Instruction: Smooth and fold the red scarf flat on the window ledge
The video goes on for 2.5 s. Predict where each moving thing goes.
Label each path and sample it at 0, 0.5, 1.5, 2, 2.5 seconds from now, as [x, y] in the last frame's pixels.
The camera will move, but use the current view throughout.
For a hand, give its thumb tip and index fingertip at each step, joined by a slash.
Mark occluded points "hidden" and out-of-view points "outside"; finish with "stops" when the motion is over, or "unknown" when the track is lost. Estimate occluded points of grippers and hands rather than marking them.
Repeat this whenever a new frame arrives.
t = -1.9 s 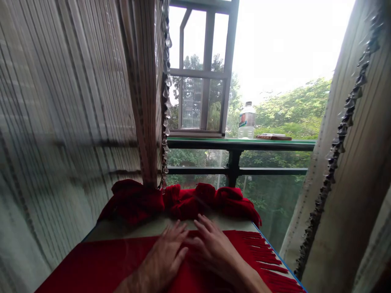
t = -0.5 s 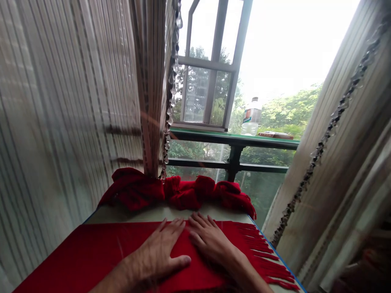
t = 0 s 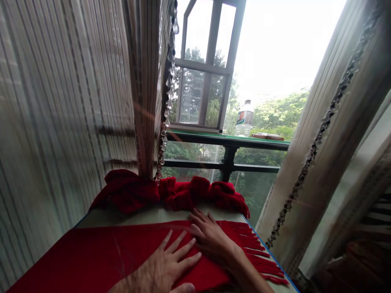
flat red fringed scarf: [147, 256] [173, 246] [166, 246] [161, 245] [148, 266]
left hand: outside/[202, 256] [232, 273]/[226, 234] unknown
right hand: [190, 227]/[186, 217] [211, 201]/[204, 199] unknown

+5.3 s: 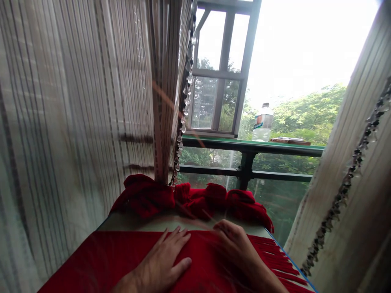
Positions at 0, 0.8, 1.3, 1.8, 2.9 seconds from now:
flat red fringed scarf: hidden [178, 268] [181, 258] stops
left hand: [189, 264]/[194, 237] [197, 286]/[198, 237] [199, 281]/[196, 240] [193, 261]/[194, 237] [204, 289]/[206, 245]

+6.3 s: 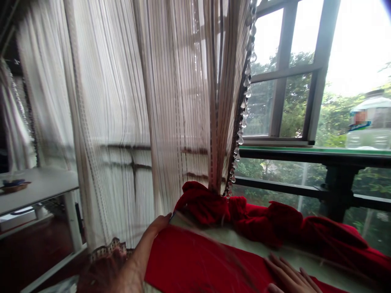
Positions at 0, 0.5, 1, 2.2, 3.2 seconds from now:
flat red fringed scarf: [229, 267] [231, 270] [235, 274] [228, 277] [229, 280]
left hand: [174, 213]/[171, 211] [172, 214]/[167, 217] [181, 202]/[177, 206] [222, 229]/[213, 237] [213, 215]/[208, 226]

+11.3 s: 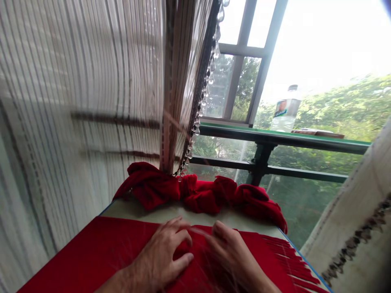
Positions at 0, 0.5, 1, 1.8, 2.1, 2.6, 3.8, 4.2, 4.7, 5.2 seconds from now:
flat red fringed scarf: [192, 259] [187, 259] [186, 260] [182, 264] [183, 265] [186, 266] stops
left hand: [188, 259]/[192, 249] [195, 270]/[187, 226] [196, 271]/[187, 225] outside outside/[182, 292] [181, 241]/[182, 240] [193, 222]/[191, 225] [190, 237]/[199, 228] [199, 283]/[196, 230] outside/[198, 240]
right hand: [208, 237]/[215, 244] [204, 257]/[201, 214] [204, 245]/[198, 223] [203, 244]/[196, 237] [202, 244]/[196, 240] [202, 247]/[196, 234] [202, 244]/[199, 225] [204, 244]/[202, 224] [194, 264]/[193, 230] outside/[197, 232]

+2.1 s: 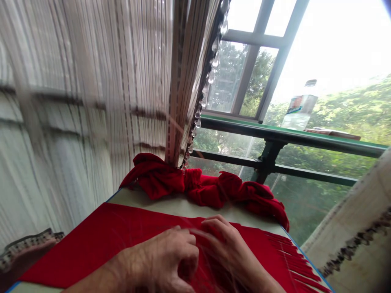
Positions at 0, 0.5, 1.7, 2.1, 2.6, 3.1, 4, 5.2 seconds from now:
left hand: outside/[186, 279] [185, 232]/[185, 231] [197, 215]/[195, 217] [194, 229]/[202, 221] [202, 271]/[200, 222] outside/[202, 232] [196, 255]/[195, 222] [174, 214]/[174, 216]
right hand: [206, 235]/[200, 232] [205, 238]/[199, 226] [205, 236]/[202, 218] [207, 236]/[205, 217] [197, 254]/[196, 222] [195, 281]/[200, 224] [197, 251]/[195, 227] [201, 245]/[196, 230]

